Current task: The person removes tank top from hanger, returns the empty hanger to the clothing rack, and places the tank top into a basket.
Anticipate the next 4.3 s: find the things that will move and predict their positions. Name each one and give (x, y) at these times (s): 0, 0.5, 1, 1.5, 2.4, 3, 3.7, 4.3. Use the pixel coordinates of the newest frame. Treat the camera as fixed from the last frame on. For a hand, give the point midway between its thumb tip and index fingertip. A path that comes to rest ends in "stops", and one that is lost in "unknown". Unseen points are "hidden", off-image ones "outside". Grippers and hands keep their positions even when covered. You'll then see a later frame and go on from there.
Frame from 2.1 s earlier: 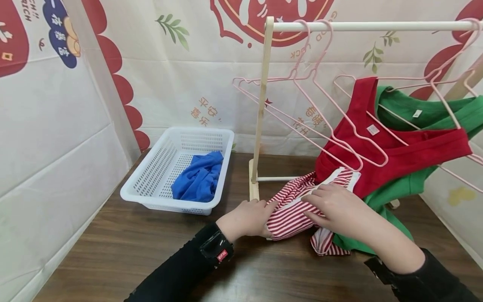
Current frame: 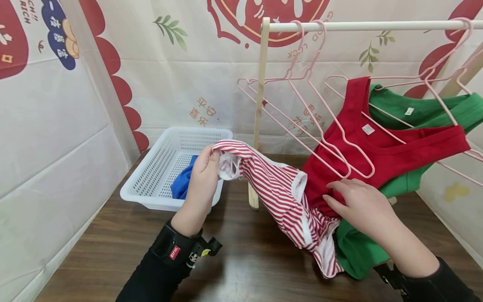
red and white striped tank top: (281, 195) (245, 193) (249, 211) (253, 221) (258, 212) (258, 210) (264, 207) (253, 179)
left hand: (229, 146) (202, 135) (245, 158) (270, 189) (274, 234) (268, 223) (268, 203) (243, 172)
right hand: (334, 195) (331, 191) (317, 191) (313, 196) (308, 203) (305, 211) (308, 203) (301, 191)

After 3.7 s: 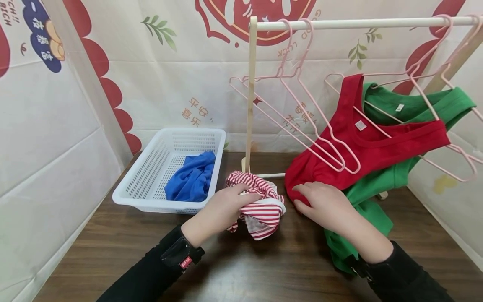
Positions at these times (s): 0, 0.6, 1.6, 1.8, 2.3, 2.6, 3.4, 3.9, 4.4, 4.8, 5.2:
red and white striped tank top: (258, 206) (247, 179) (168, 158) (164, 159) (173, 168) (170, 171) (178, 176) (178, 177) (179, 174) (165, 168) (167, 180)
left hand: (262, 202) (236, 172) (154, 157) (150, 158) (161, 163) (156, 163) (181, 173) (180, 176) (189, 174) (204, 171) (220, 170)
right hand: (301, 200) (294, 188) (295, 187) (296, 189) (296, 193) (295, 194) (294, 194) (295, 197) (297, 195) (299, 195) (308, 194)

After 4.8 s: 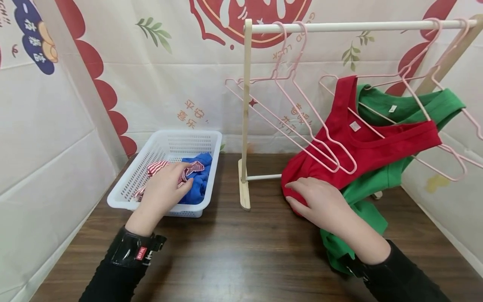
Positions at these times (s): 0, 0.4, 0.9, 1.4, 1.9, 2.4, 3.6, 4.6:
red and white striped tank top: (160, 169) (164, 180) stops
red tank top: (349, 154) (349, 154) (349, 154) (349, 154) (349, 154) (346, 156) (337, 152) (328, 168)
pink wire hanger: (401, 104) (401, 104) (401, 104) (401, 104) (401, 104) (400, 105) (388, 92) (359, 131)
left hand: (200, 173) (216, 172) (238, 177) (257, 179) (260, 184) (262, 189) (262, 189) (256, 177)
right hand: (294, 195) (303, 194) (341, 185) (395, 163) (427, 140) (434, 135) (432, 130) (408, 157)

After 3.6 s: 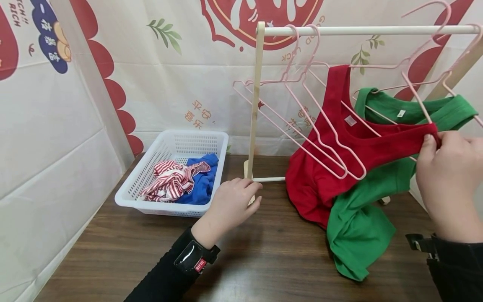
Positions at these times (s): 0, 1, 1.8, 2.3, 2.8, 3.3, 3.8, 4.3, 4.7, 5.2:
red tank top: (346, 155) (335, 172) (326, 183) (325, 185) (320, 186) (308, 191) stops
pink wire hanger: (400, 96) (369, 135) (340, 158) (338, 161) (322, 170) (308, 176) (307, 176) (307, 175) (311, 172) (319, 159)
left hand: (269, 191) (264, 179) (264, 164) (257, 161) (257, 162) (262, 170) (256, 171) (242, 166) (235, 165) (238, 168)
right hand: (446, 135) (419, 162) (394, 174) (394, 180) (383, 188) (366, 189) (366, 188) (373, 189) (377, 188) (380, 184)

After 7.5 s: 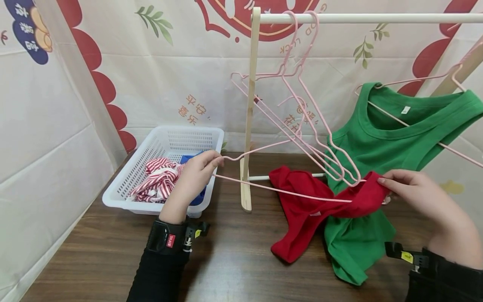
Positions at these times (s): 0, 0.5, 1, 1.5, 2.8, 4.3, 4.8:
pink wire hanger: (297, 164) (292, 161) (289, 158) (293, 160) (314, 161) (371, 133) (386, 115)
left hand: (231, 160) (228, 159) (226, 158) (229, 158) (238, 160) (244, 163) (252, 168)
right hand: (385, 184) (389, 187) (384, 191) (384, 173) (396, 181) (461, 167) (476, 152)

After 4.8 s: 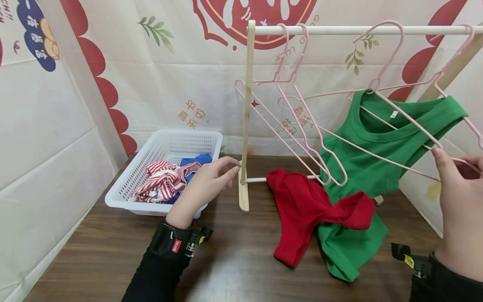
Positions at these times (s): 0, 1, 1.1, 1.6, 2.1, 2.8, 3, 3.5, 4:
pink wire hanger: (371, 119) (344, 106) (343, 106) (334, 111) (327, 115) (316, 119) stops
left hand: (248, 169) (255, 178) (256, 179) (257, 182) (256, 183) (259, 186) (260, 188) (268, 199) (287, 223)
right hand: (454, 153) (414, 125) (412, 126) (396, 134) (383, 138) (345, 166) (324, 185) (308, 206) (312, 213)

